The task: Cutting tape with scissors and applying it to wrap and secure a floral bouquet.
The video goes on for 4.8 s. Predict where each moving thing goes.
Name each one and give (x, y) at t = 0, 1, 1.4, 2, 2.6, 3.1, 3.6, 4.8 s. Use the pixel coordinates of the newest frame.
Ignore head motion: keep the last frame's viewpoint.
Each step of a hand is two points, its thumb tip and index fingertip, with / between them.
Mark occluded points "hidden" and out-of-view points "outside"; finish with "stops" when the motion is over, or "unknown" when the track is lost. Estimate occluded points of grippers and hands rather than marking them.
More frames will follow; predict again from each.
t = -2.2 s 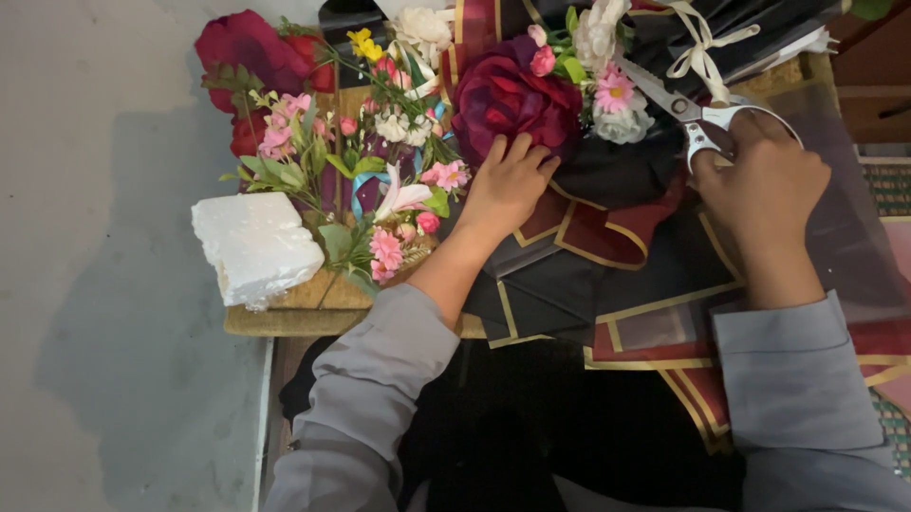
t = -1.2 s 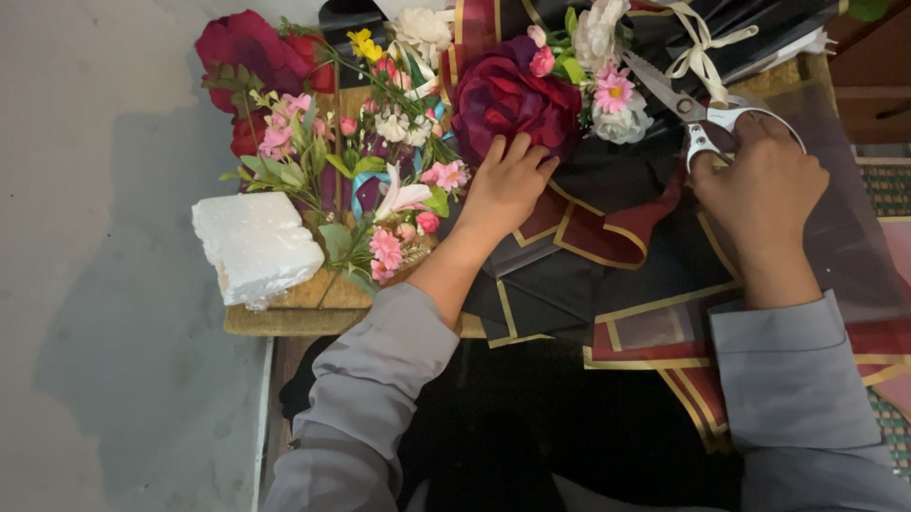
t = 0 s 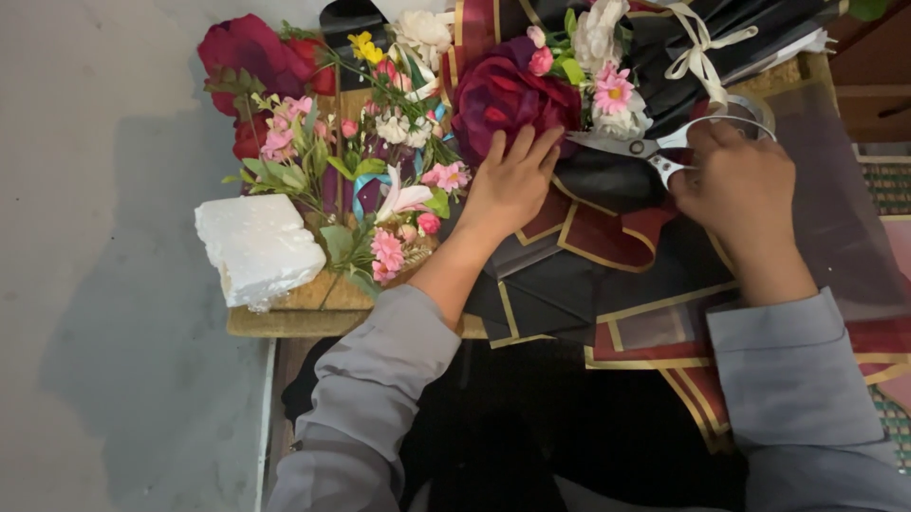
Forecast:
left hand: (543, 174)/(556, 146) (547, 175)/(551, 142) (533, 161)/(554, 139) (542, 162)/(554, 142) (538, 179)/(550, 149) (537, 175)/(550, 143) (533, 170)/(554, 125) (534, 165)/(551, 115)
right hand: (688, 173)/(698, 144) (693, 180)/(705, 161) (688, 184)/(700, 165) (669, 173)/(689, 146) (688, 180)/(702, 162) (689, 180)/(704, 159) (688, 179)/(697, 147) (661, 183)/(680, 153)

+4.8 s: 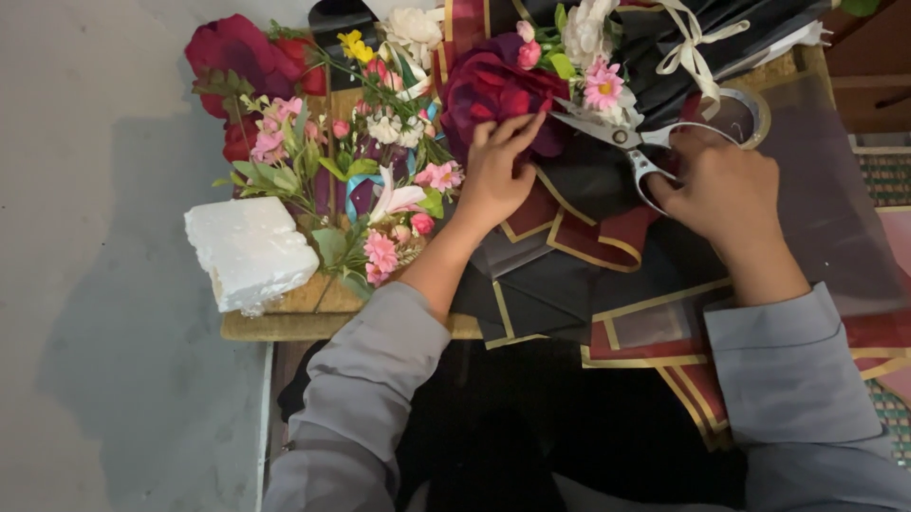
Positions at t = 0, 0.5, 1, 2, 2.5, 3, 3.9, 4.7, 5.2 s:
silver scissors with white handles: (626, 138) (623, 145) (624, 142) (623, 134) (626, 132) (640, 119) (653, 107) (657, 117) (670, 147)
left hand: (527, 163)/(543, 111) (519, 160)/(541, 108) (518, 159)/(540, 109) (514, 157)/(536, 108) (513, 158)/(538, 109) (519, 158)/(544, 115) (525, 167)/(563, 152) (540, 162)/(556, 152) (565, 131)/(572, 133)
right hand: (655, 179)/(674, 148) (655, 182)/(670, 153) (665, 174)/(671, 153) (660, 164)/(667, 135) (662, 161)/(667, 136) (668, 157)/(683, 116) (682, 145)/(696, 129) (698, 153)/(708, 113) (729, 178)/(730, 158)

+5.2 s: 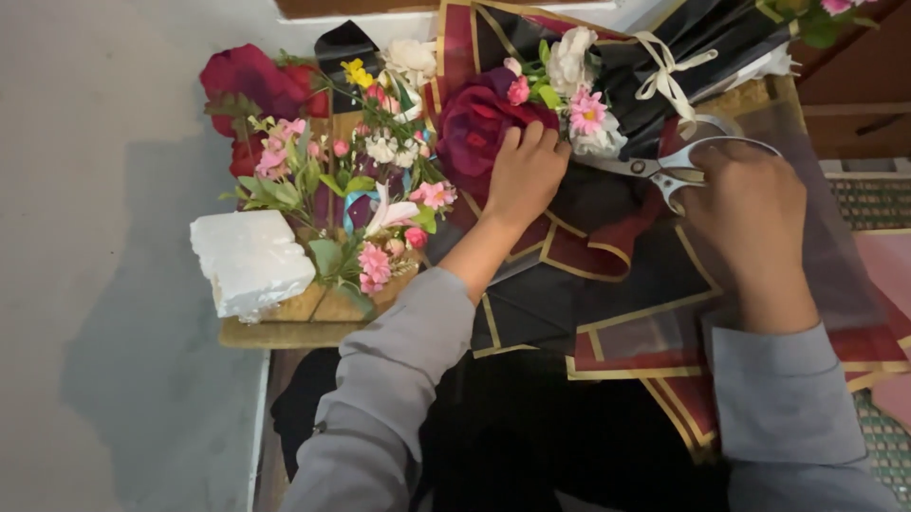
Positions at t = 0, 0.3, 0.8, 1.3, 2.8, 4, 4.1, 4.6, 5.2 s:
silver scissors with white handles: (645, 168) (636, 169) (632, 172) (614, 164) (625, 176) (596, 174) (593, 172) (583, 171) (577, 167)
left hand: (549, 152)/(555, 155) (550, 153)/(558, 152) (545, 157)/(553, 155) (514, 127)/(504, 131) (534, 167)/(548, 147) (521, 154)/(528, 138) (521, 154)/(528, 138) (515, 160)/(526, 143) (515, 158)/(523, 146)
right hand: (699, 196)/(700, 178) (693, 195)/(694, 178) (690, 200)/(696, 185) (664, 202)/(679, 204) (662, 206)/(674, 200) (629, 205)/(639, 183) (623, 204)/(637, 178) (620, 204)/(638, 172) (612, 199)/(628, 179)

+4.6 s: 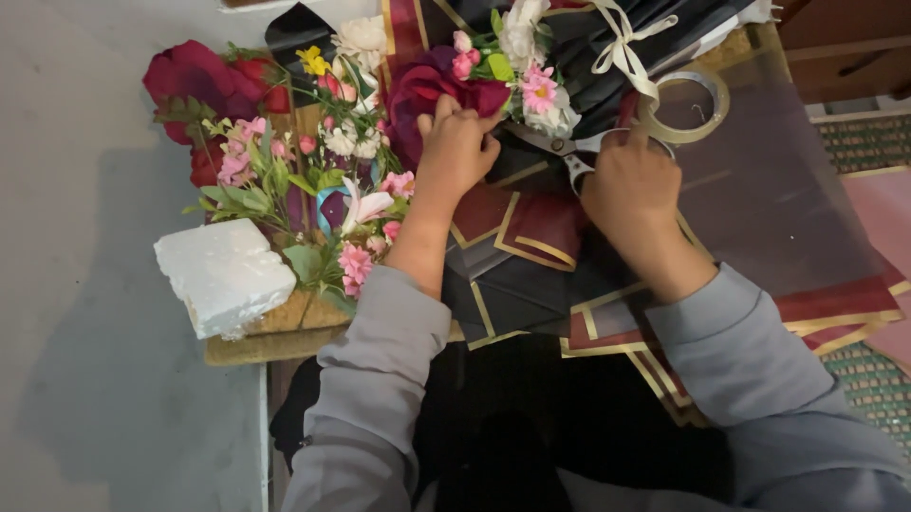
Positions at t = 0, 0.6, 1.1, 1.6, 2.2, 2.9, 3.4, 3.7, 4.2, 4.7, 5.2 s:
silver scissors with white handles: (562, 146) (556, 142) (564, 153) (555, 144) (548, 140) (553, 148) (586, 148) (590, 123) (539, 98) (434, 65) (412, 47)
left hand: (490, 140)/(501, 121) (490, 138)/(498, 125) (489, 136)/(501, 114) (487, 133)/(497, 112) (488, 134)/(498, 112) (490, 134)/(498, 114) (485, 131)/(498, 103) (482, 127)/(492, 107) (487, 152)/(499, 138) (484, 156)/(497, 139) (428, 123)/(443, 111)
right hand: (602, 178)/(619, 143) (594, 173)/(609, 150) (602, 184)/(619, 159) (592, 174)/(605, 147) (591, 169)/(591, 149) (593, 181)/(595, 177) (624, 183)/(640, 176) (623, 166)/(645, 167) (571, 144)/(584, 116) (471, 110)/(498, 102) (450, 70)/(473, 57)

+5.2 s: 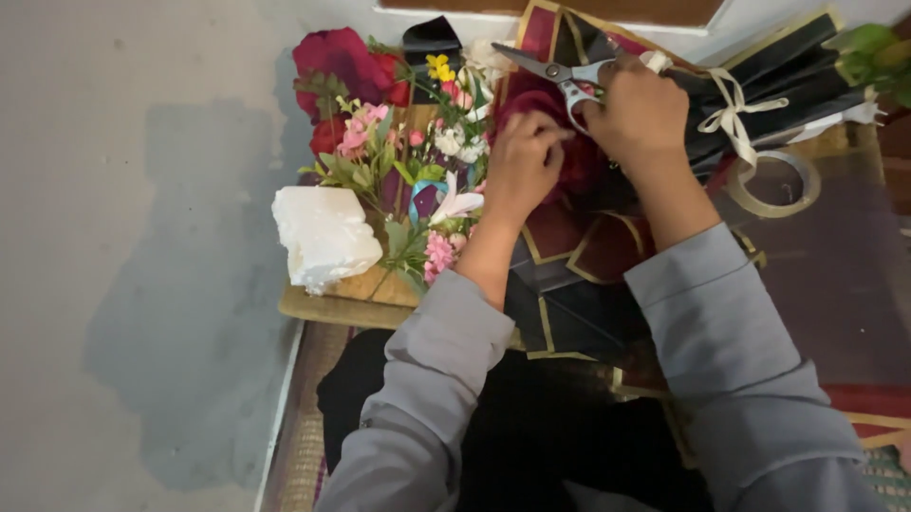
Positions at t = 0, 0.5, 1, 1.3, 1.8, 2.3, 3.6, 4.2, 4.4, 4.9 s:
silver scissors with white handles: (558, 73) (570, 76) (594, 76) (611, 81) (632, 83) (693, 93) (742, 174) stops
left hand: (555, 141)/(572, 134) (540, 140)/(550, 123) (543, 139)/(550, 128) (542, 142)/(552, 128) (544, 143)/(555, 131) (545, 141)/(555, 130) (605, 170)/(621, 158) stops
right hand: (587, 100)/(609, 93) (595, 111)/(621, 88) (597, 123)/(641, 93) (589, 157)/(655, 99) (587, 162)/(678, 108) (665, 149)/(726, 123) (774, 216)/(787, 195) (759, 215)/(782, 190) stops

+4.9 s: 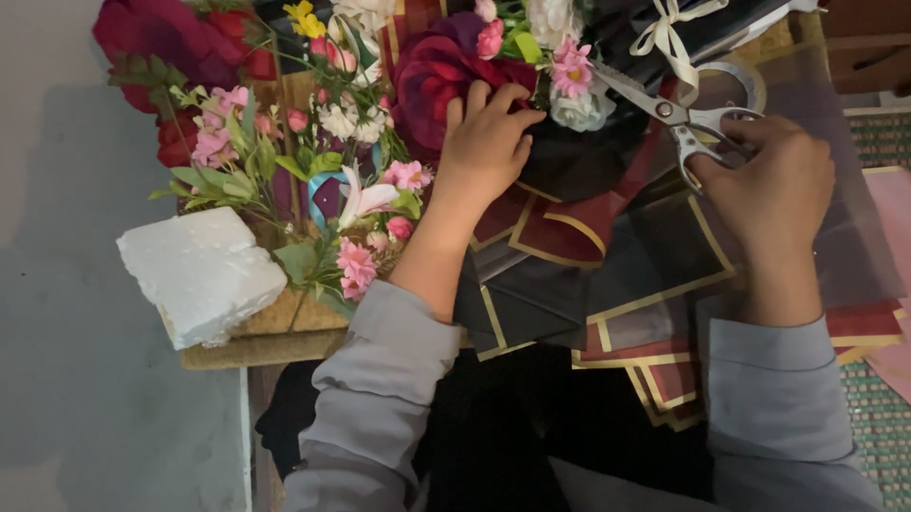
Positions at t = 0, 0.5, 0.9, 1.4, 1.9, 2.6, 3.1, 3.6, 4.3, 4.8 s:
silver scissors with white handles: (670, 112) (668, 112) (666, 111) (668, 114) (671, 116) (688, 99) (681, 97) stops
left hand: (526, 134)/(540, 113) (525, 135)/(541, 116) (525, 136)/(542, 115) (525, 136)/(541, 116) (537, 132)/(565, 99) (540, 145)/(572, 101) (544, 148)/(572, 104) stops
right hand: (699, 155)/(719, 120) (697, 156)/(718, 122) (694, 155)/(716, 123) (699, 154)/(718, 124) (705, 159)/(723, 123) (712, 146)/(741, 112) (708, 145)/(732, 108) (710, 145)/(729, 115) (708, 147)/(732, 106) (708, 143)/(730, 106)

